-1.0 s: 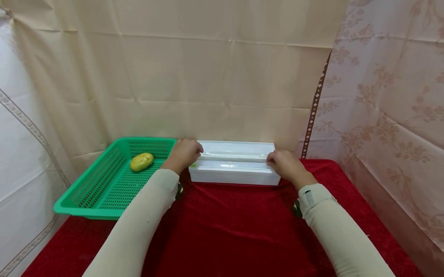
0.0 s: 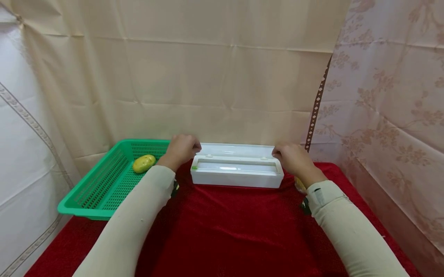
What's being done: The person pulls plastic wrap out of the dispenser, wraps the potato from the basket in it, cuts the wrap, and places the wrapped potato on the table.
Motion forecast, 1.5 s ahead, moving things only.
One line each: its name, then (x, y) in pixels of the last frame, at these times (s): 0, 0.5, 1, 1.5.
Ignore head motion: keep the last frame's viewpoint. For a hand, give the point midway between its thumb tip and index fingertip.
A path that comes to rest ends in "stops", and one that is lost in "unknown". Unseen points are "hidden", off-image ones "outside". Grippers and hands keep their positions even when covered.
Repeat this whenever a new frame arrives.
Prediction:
clear plastic wrap sheet: (236, 158) (236, 155) (237, 152) (238, 149)
left hand: (200, 150) (199, 144) (198, 137) (197, 129)
right hand: (275, 155) (278, 151) (281, 142) (285, 134)

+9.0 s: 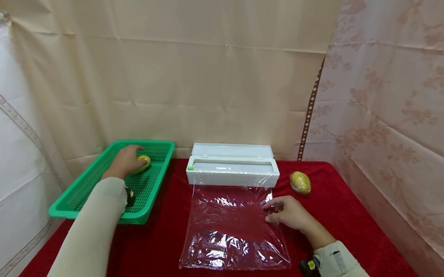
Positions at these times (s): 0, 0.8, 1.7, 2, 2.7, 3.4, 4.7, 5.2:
yellow potato: (141, 164) (143, 166) (143, 174) (143, 174) (143, 163) (141, 145) (187, 158) (214, 179)
left hand: (146, 156) (143, 167) (143, 172) (144, 172) (143, 161) (139, 143) (184, 160) (213, 180)

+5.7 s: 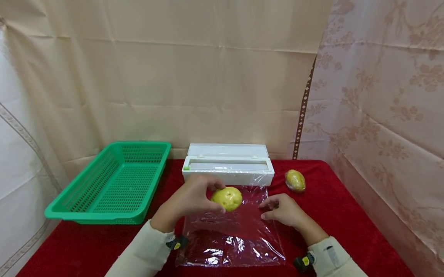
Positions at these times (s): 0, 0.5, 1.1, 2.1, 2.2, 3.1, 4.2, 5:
clear plastic wrap sheet: (230, 222) (230, 222) (230, 222) (230, 222) (230, 222) (230, 211) (226, 207) (227, 204)
yellow potato: (227, 199) (231, 219) (232, 234) (231, 230) (231, 230) (231, 230) (231, 230) (230, 226)
left hand: (227, 201) (231, 221) (234, 235) (215, 239) (208, 249) (194, 259) (193, 238) (196, 222)
right hand: (261, 212) (261, 212) (261, 212) (261, 219) (262, 230) (270, 260) (270, 240) (265, 224)

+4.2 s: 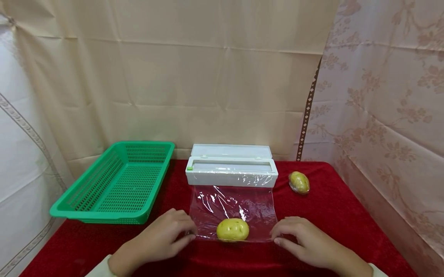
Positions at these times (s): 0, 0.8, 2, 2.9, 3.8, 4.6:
left hand: (197, 238) (199, 222) (204, 224) (203, 223) (202, 233) (231, 235)
right hand: (274, 242) (269, 226) (262, 226) (264, 227) (269, 229) (245, 240)

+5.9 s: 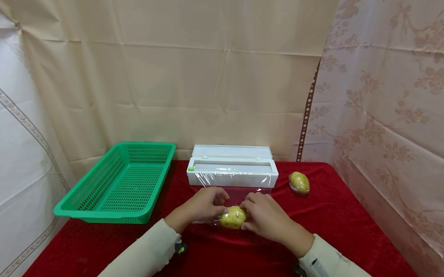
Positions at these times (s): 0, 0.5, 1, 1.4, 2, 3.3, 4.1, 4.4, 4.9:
clear plastic wrap sheet: (233, 196) (234, 194) (234, 192) (234, 192) (233, 191) (232, 190) (220, 193) stops
yellow potato: (233, 217) (233, 213) (233, 209) (233, 207) (231, 203) (230, 202) (232, 199) stops
left hand: (228, 206) (230, 205) (231, 210) (228, 207) (228, 204) (219, 185) (192, 168) stops
right hand: (242, 219) (241, 214) (240, 208) (242, 204) (243, 201) (239, 196) (217, 177) (206, 171) (190, 167)

